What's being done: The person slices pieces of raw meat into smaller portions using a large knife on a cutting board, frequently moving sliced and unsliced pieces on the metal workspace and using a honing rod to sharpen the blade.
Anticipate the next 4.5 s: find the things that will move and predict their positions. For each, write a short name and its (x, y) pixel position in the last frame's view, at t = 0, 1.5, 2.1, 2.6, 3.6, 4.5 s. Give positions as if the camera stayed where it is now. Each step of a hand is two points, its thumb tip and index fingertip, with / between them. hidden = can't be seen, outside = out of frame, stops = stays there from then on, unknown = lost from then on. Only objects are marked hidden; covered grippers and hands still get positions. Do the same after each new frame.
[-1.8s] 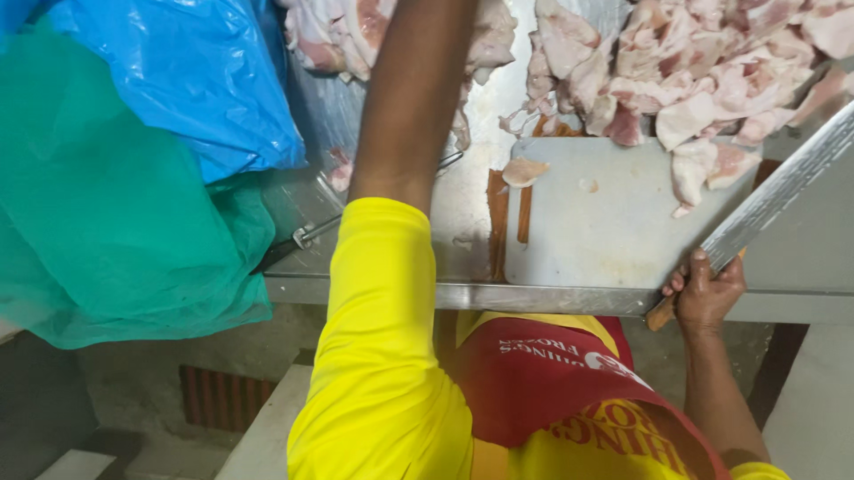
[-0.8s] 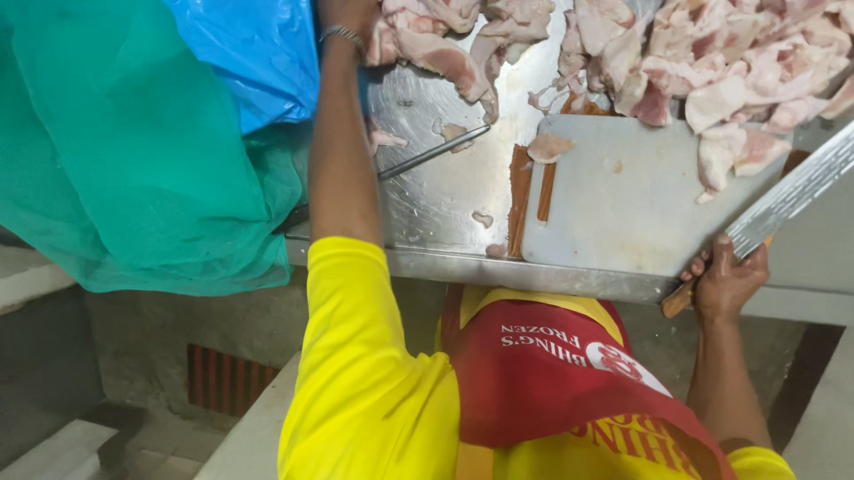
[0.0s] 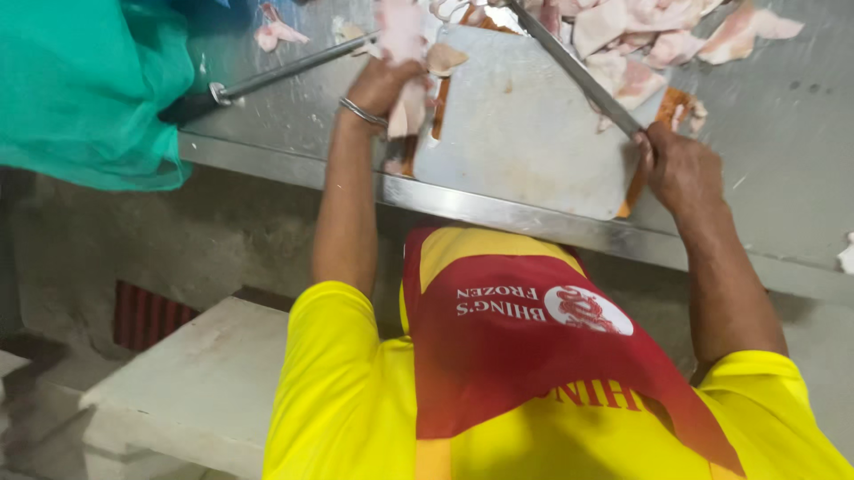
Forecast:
large knife with wooden handle: (592, 88) (531, 106) (515, 105) (569, 168) (582, 139) (569, 152)
pale pink strip of fatty meat: (403, 53) (522, 107) (499, 117) (499, 121) (493, 126) (486, 130)
pink chunks of fatty meat: hidden hidden (554, 86) (554, 86) (566, 74) (566, 74)
left hand: (416, 71)/(426, 65) (496, 127)/(487, 106) (495, 127)/(482, 109) (494, 129)/(477, 116) (474, 123)/(491, 108) (492, 152)/(482, 134)
right hand: (639, 138)/(655, 148) (558, 145)/(570, 137) (534, 132)/(544, 127) (605, 212)/(620, 208) (621, 193)/(634, 194) (623, 176)/(639, 174)

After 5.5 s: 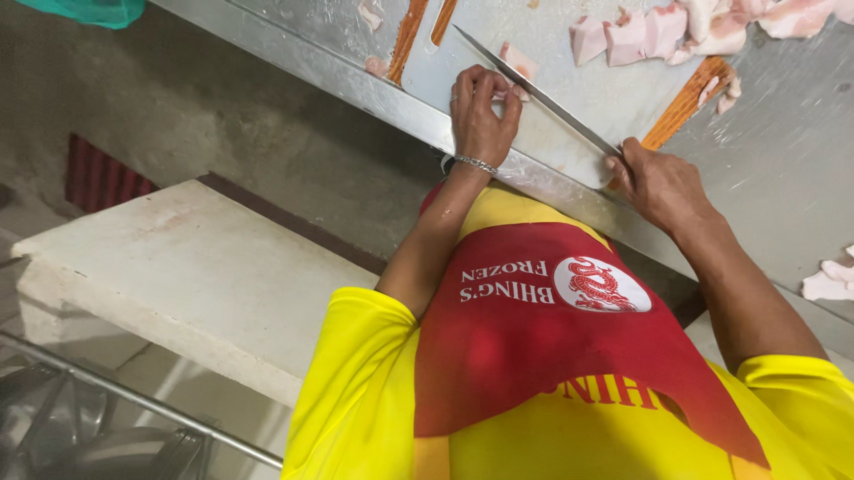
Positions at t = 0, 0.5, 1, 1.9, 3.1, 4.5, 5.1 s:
large knife with wooden handle: (571, 120) (561, 120) (547, 142) (545, 134) (543, 58) (587, 134) (541, 149)
pale pink strip of fatty meat: (515, 67) (517, 59) (528, 79) (544, 83) (543, 60) (502, 33) (516, 67)
pink chunks of fatty meat: (627, 36) (627, 36) (627, 36) (627, 36) (627, 36) (597, 39) (604, 67)
left hand: (513, 92)/(504, 85) (521, 77)/(491, 65) (526, 96)/(504, 75) (530, 100)/(519, 93) (535, 101)/(515, 94) (493, 53)/(477, 43) (503, 85)/(495, 92)
right hand: (612, 161)/(631, 163) (607, 166)/(602, 158) (571, 205)/(569, 199) (546, 200)/(560, 191) (556, 127)/(570, 123) (586, 221)/(584, 212) (555, 226)/(554, 219)

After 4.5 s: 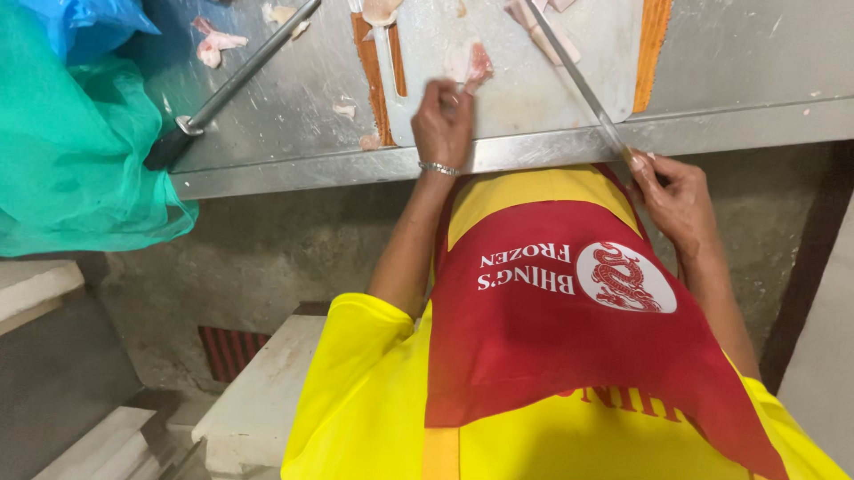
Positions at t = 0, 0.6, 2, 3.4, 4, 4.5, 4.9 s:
large knife with wooden handle: (587, 93) (553, 130) (547, 123) hidden (702, 7) (748, 2) (791, 2)
pale pink strip of fatty meat: (470, 67) (497, 80) (490, 73) (460, 99) outside hidden hidden
pink chunks of fatty meat: (544, 24) (562, 42) (562, 42) hidden hidden hidden hidden
left hand: (471, 85)/(455, 85) (494, 99)/(491, 108) (493, 97)/(484, 108) (452, 114)/(458, 104) outside outside unknown
right hand: (631, 164)/(627, 157) (603, 184)/(600, 178) (583, 164)/(597, 147) unknown

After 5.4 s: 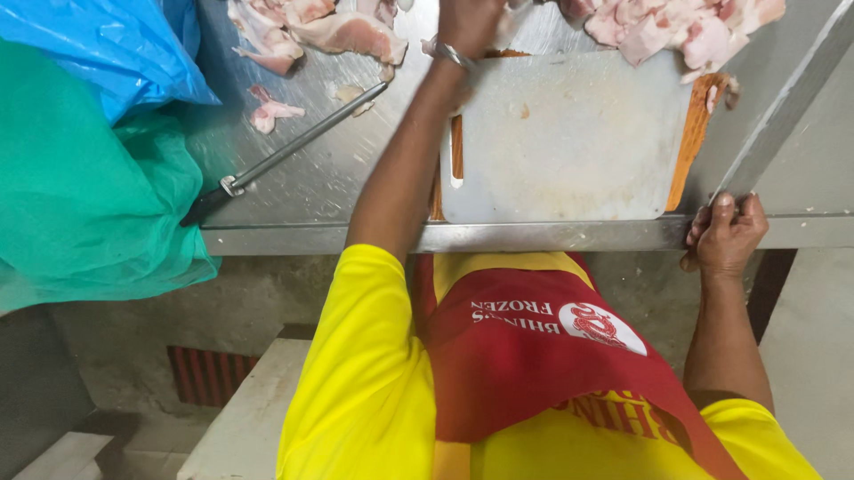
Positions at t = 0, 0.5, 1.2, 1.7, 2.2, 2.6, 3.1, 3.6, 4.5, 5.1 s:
large knife with wooden handle: (763, 144) (635, 163) (566, 152) (589, 192) (643, 51) (636, 107) (616, 120) (589, 179) (633, 192) (602, 187)
ragged piece of fatty meat: (514, 11) (541, 124) (535, 125) (530, 123) hidden hidden hidden hidden hidden hidden
long narrow strip of meat: hidden hidden hidden (371, 56) (377, 17) (447, 4) (549, 125) (527, 127) (523, 128) (505, 122)
left hand: (511, 2)/(498, 2) (532, 159)/(519, 110) (520, 143)/(520, 117) (364, 141)/(356, 129) (364, 12)/(310, 5) (450, 22)/outside (505, 154)/(523, 132) (503, 152)/(497, 131) (535, 157)/(532, 118) (551, 133)/(556, 120)
right hand: (722, 194)/(718, 209) (641, 235)/(650, 242) (594, 208)/(610, 205) (632, 212)/(648, 212) (651, 114)/(640, 143) (640, 175)/(632, 198) (613, 171)/(617, 176) (613, 224)/(626, 228) (636, 263)/(642, 267) (625, 247)/(630, 226)

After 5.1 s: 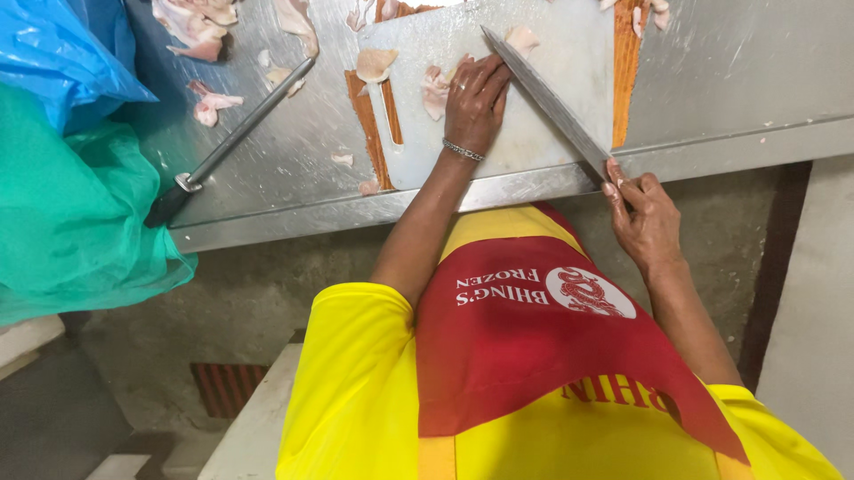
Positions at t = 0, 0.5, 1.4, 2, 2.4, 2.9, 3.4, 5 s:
large knife with wooden handle: (571, 129) (559, 102) (552, 77) (616, 121) outside (843, 213) (730, 117) (643, 46)
long narrow strip of meat: (454, 80) (454, 78) (512, 63) (514, 47) (517, 39) (529, 32) (460, 57) hidden
small pale slice of fat: (522, 40) (522, 40) (534, 37) (598, 72) hidden hidden hidden hidden
left hand: (506, 81)/(507, 66) (510, 81)/(511, 70) (513, 80)/(511, 73) (506, 82)/(501, 67) (506, 76)/(504, 60) (513, 70)/(512, 53) (456, 83)/(454, 49) unknown
right hand: (606, 188)/(608, 164) (591, 156)/(595, 135) (582, 132)/(589, 107) (641, 191)/(652, 169) outside/(853, 160) (827, 248)/(801, 255) (719, 177)/(695, 186) (636, 115)/(618, 141)

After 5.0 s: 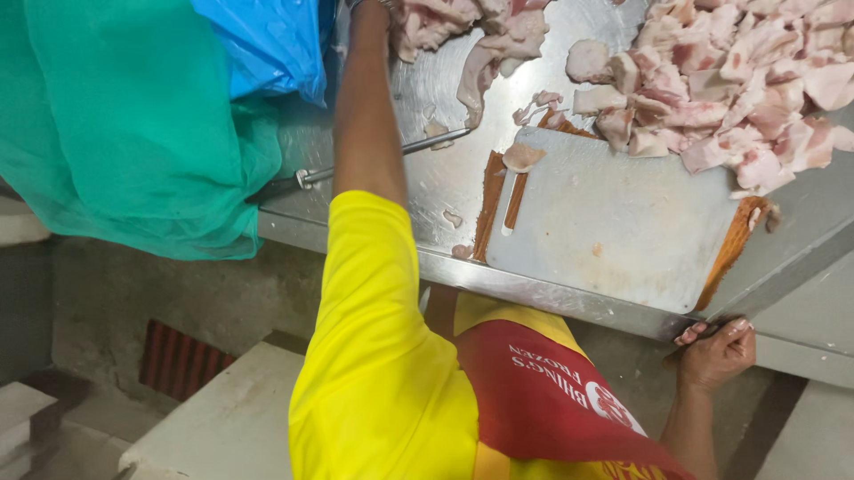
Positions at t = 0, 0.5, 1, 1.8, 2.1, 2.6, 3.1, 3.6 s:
large knife with wooden handle: (771, 267) (786, 285) (767, 288) (658, 259) (628, 276) (585, 217) (635, 281) (670, 271)
large clump of raw meat: hidden (418, 20) (575, 161) (572, 197) (568, 207) (575, 213) (562, 219) (584, 212)
right hand: (746, 318)/(718, 330) (752, 320)/(724, 334) (741, 327)/(719, 336) (683, 325)/(692, 324) (668, 332)/(678, 327) (600, 255)/(611, 243) (676, 353)/(693, 354) (682, 349)/(694, 350)

